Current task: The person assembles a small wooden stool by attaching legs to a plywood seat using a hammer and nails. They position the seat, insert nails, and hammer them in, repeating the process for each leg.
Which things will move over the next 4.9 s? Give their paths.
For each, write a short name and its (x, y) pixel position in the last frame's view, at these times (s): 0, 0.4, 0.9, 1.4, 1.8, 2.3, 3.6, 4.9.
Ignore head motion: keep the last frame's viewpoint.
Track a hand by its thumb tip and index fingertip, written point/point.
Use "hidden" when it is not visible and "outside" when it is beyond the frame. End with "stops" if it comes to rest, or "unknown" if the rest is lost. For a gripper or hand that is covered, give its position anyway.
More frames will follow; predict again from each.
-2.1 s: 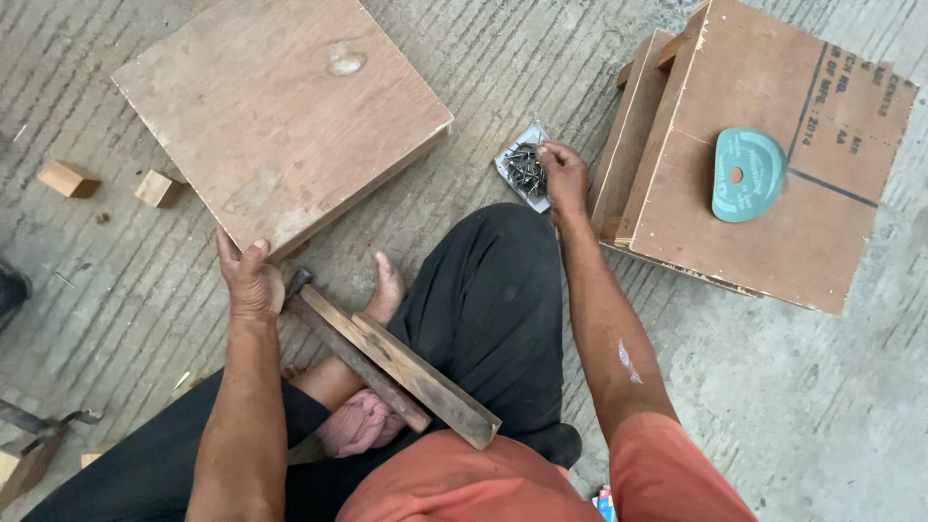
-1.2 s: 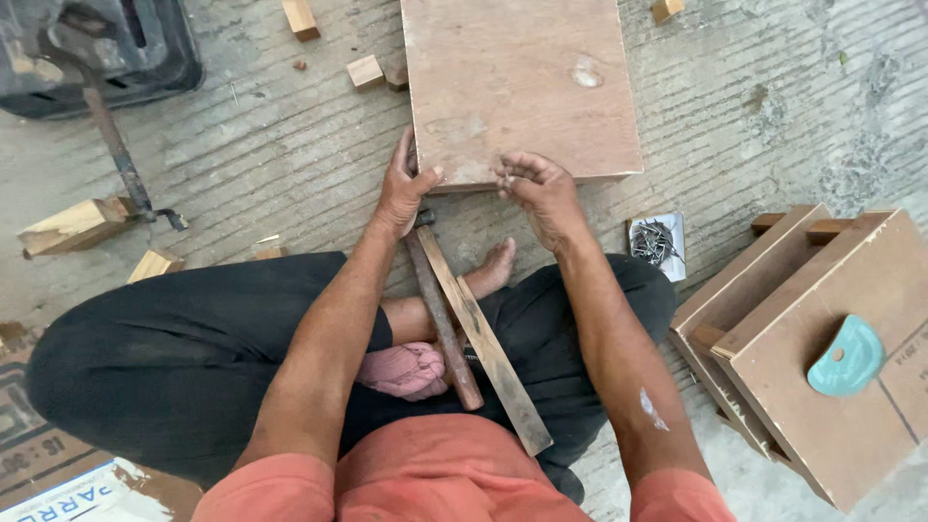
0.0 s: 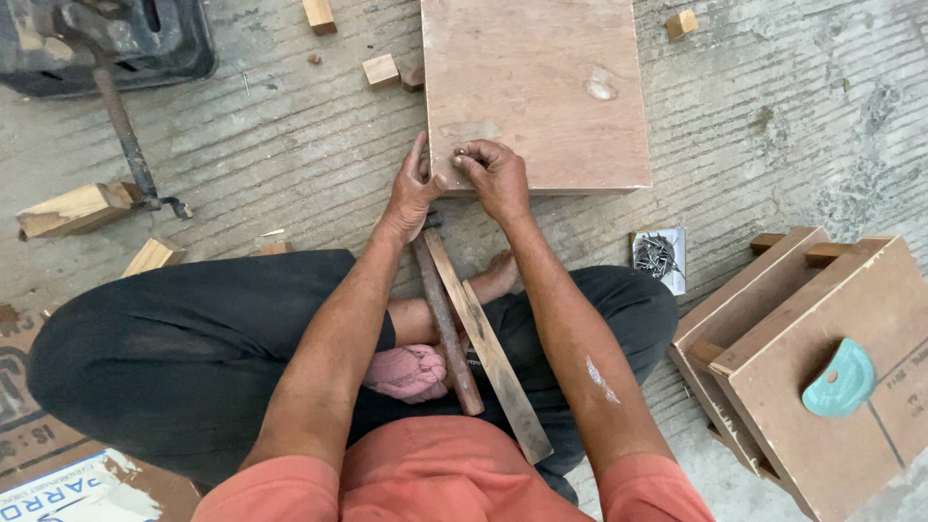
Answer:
wooden-handled hammer: (442, 310) (442, 310) (441, 311) (397, 295) (380, 242) (405, 255) (414, 222) (396, 258)
left hand: (444, 181)/(423, 135) (447, 178)/(424, 133) (440, 263)/(407, 223) (409, 265)/(387, 235) (405, 277)/(389, 238) (418, 263)/(422, 241) (415, 251)/(400, 191) (409, 257)/(404, 223)
right hand: (459, 159)/(459, 152) (456, 164)/(459, 154) (455, 162)/(457, 156) (453, 161)/(454, 155) (453, 161)/(455, 156) (452, 163)/(455, 154) (451, 165)/(454, 160) (479, 169)/(464, 146)

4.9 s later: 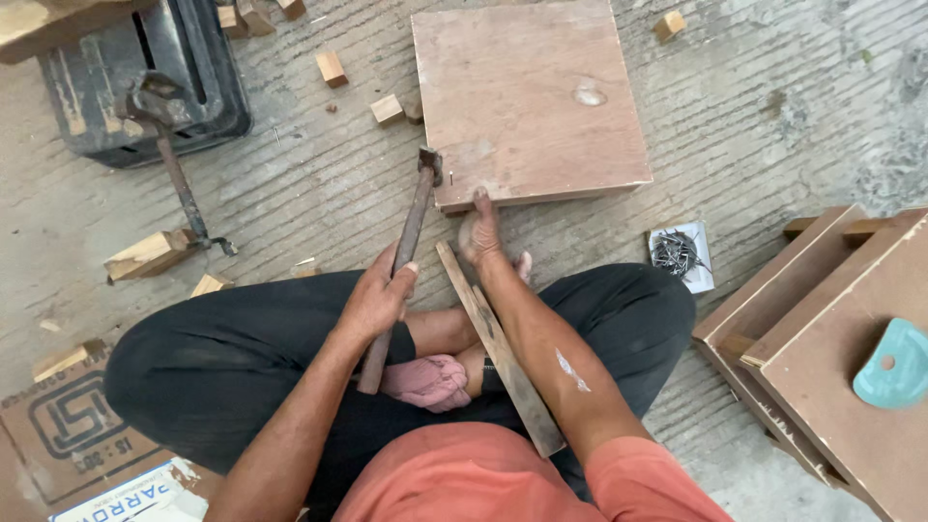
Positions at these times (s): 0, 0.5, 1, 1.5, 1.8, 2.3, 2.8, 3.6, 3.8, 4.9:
square plywood stool seat: (529, 99) (529, 95) (530, 99) (529, 97) (526, 97) (521, 99) (522, 95) (521, 97) (521, 96) (510, 88)
wooden-handled hammer: (402, 268) (403, 268) (407, 274) (410, 274) (402, 237) (416, 258) (407, 255) (396, 265) (402, 269) (408, 270)
left hand: (413, 266)/(409, 237) (413, 269)/(405, 233) (415, 277)/(410, 247) (418, 278)/(422, 242) (408, 252)/(413, 208) (426, 263)/(428, 224) (412, 274)/(415, 240) (406, 266)/(404, 237) (413, 270)/(409, 238) (422, 260)/(417, 236)
right hand: (476, 182)/(465, 165) (478, 186)/(471, 172) (489, 187)/(488, 176) (489, 187)/(486, 176) (486, 184)/(487, 174) (485, 186)/(490, 173) (492, 185)/(492, 172) (484, 179)/(491, 165) (482, 181)/(490, 168) (480, 179)/(481, 170)

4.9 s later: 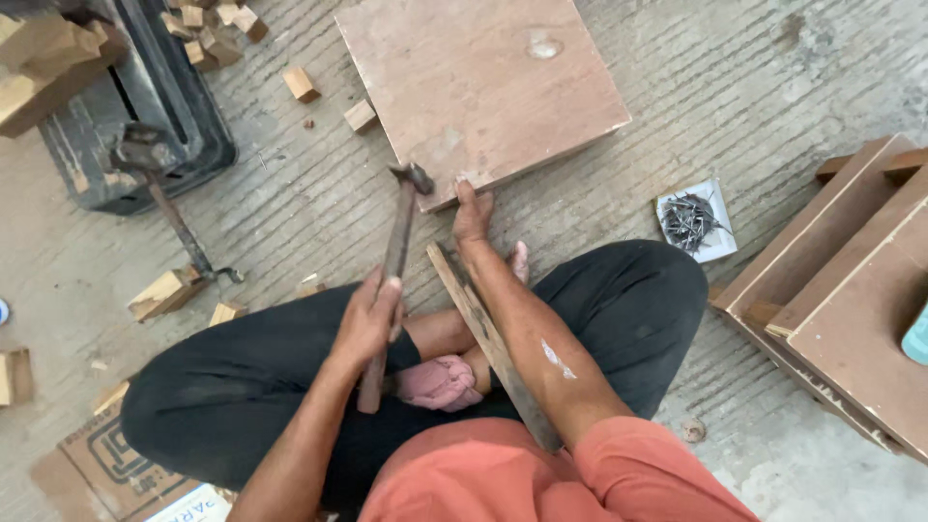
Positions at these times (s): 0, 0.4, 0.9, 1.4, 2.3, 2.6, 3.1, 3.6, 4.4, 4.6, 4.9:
square plywood stool seat: (481, 73) (482, 72) (478, 72) (474, 78) (465, 75) (465, 75) (465, 75) (465, 75) (471, 72) (458, 77) (434, 102)
wooden-handled hammer: (390, 284) (381, 269) (385, 281) (371, 268) (373, 290) (397, 288) stops
wooden leg block: (165, 293) (165, 293) (165, 293) (165, 293) (165, 293) (165, 293) (165, 293) (171, 288) (210, 297) (391, 275) (481, 259)
left hand: (396, 275)/(394, 249) (388, 289)/(381, 262) (398, 275)/(381, 250) (375, 280)/(377, 275) (388, 278)/(371, 259) (425, 305)/(400, 271) (145, 398)/(106, 378) (147, 294)/(144, 281) (222, 329)/(197, 290) (394, 301)/(381, 258) (479, 284)/(469, 242)
right hand: (462, 174)/(464, 164) (462, 171)/(470, 156) (460, 174)/(467, 161) (454, 180)/(468, 163) (441, 289)/(445, 251) (451, 260)/(456, 229) (462, 257)/(464, 237) (466, 256)/(468, 232) (612, 94)/(610, 87) (596, 105)/(592, 111) (549, 156)/(543, 159)

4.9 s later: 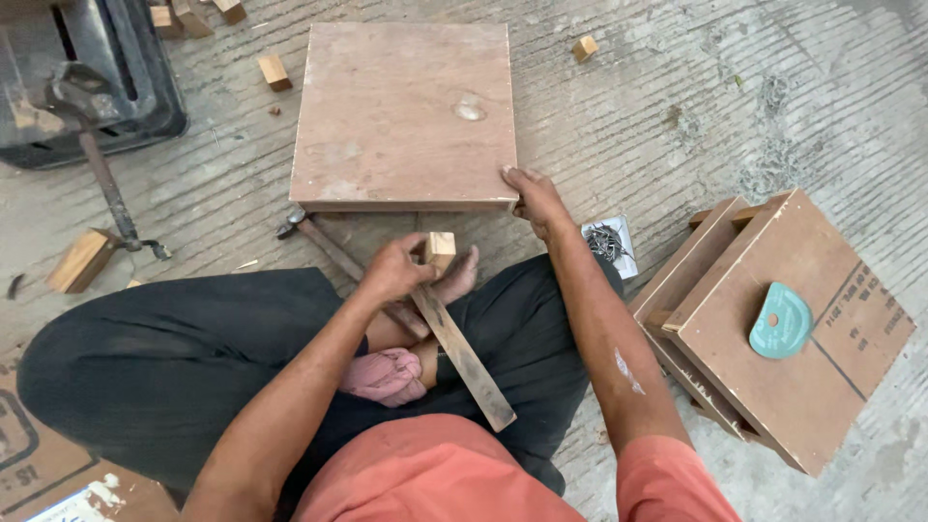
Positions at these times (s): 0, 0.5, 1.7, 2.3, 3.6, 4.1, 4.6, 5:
square plywood stool seat: (406, 112) (399, 115) (394, 111) (392, 112) (391, 121) stops
wooden leg block: (438, 254) (454, 227) (463, 224) (478, 218) hidden hidden hidden hidden
left hand: (438, 272)/(430, 235) (473, 218)/(466, 201) (468, 228)/(459, 205) (484, 212)/(473, 195) (486, 216)/(477, 204) (478, 207)/(480, 197) (480, 207)/(470, 188) (480, 206)/(472, 189)
right hand: (506, 168)/(499, 173) (494, 174)/(486, 181) (494, 162)/(481, 171) (494, 165)/(483, 174) (488, 162)/(474, 174) (484, 156)/(500, 150) (482, 167)/(482, 159) (479, 164)/(482, 155)

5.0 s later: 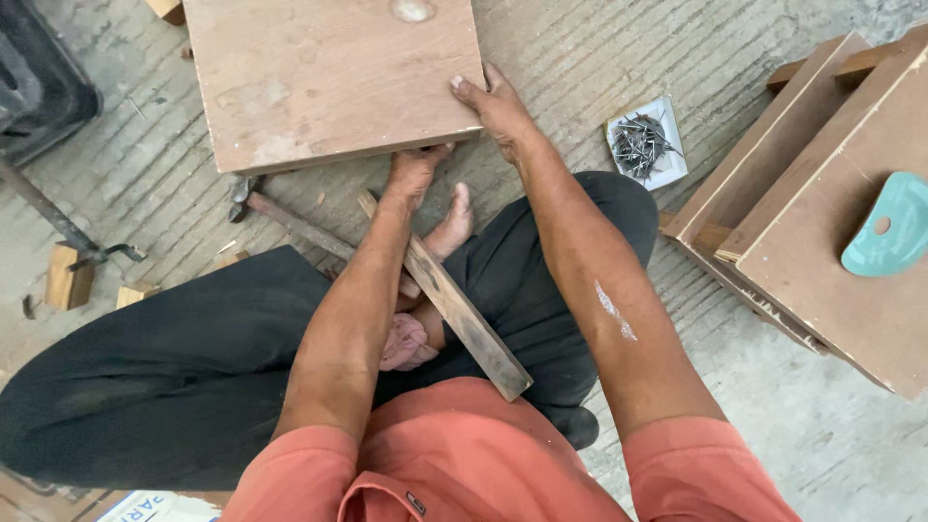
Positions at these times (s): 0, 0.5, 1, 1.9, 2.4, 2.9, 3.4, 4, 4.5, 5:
square plywood stool seat: (331, 35) (330, 38) (328, 35) (330, 27) (331, 31) (328, 21) (330, 28) (334, 14) stops
left hand: (463, 133)/(450, 109) (466, 130)/(448, 107) (463, 129)/(455, 106) (451, 144)/(442, 124) (453, 130)/(453, 122) (462, 133)/(441, 107) (473, 127)/(452, 102) (445, 117)/(424, 113) (440, 112)/(442, 113) (440, 118)/(440, 118)
right hand: (447, 76)/(455, 56) (449, 80)/(465, 55) (446, 77)/(461, 54) (448, 74)/(453, 55) (447, 70)/(456, 62) (447, 67)/(451, 59) (448, 60)/(443, 64) (442, 56)/(450, 53) (447, 52)/(459, 41) (611, 100)/(613, 79)

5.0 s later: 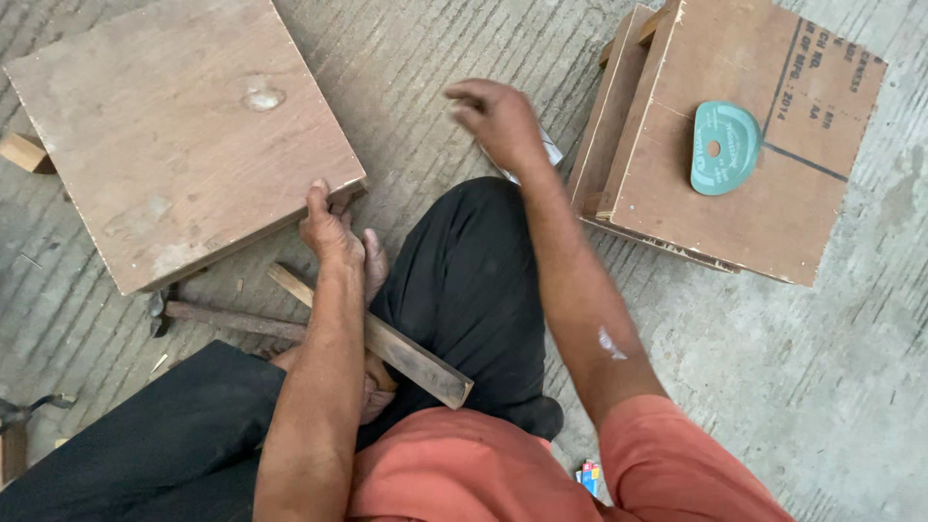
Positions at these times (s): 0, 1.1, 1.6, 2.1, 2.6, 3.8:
small white tray of nails: (542, 152) (542, 152) (518, 145) stops
right hand: (457, 119)/(452, 102) (552, 114)/(561, 99) (516, 171)/(546, 160) (527, 154)/(531, 156) (523, 159)/(530, 160) (515, 154)/(513, 143)

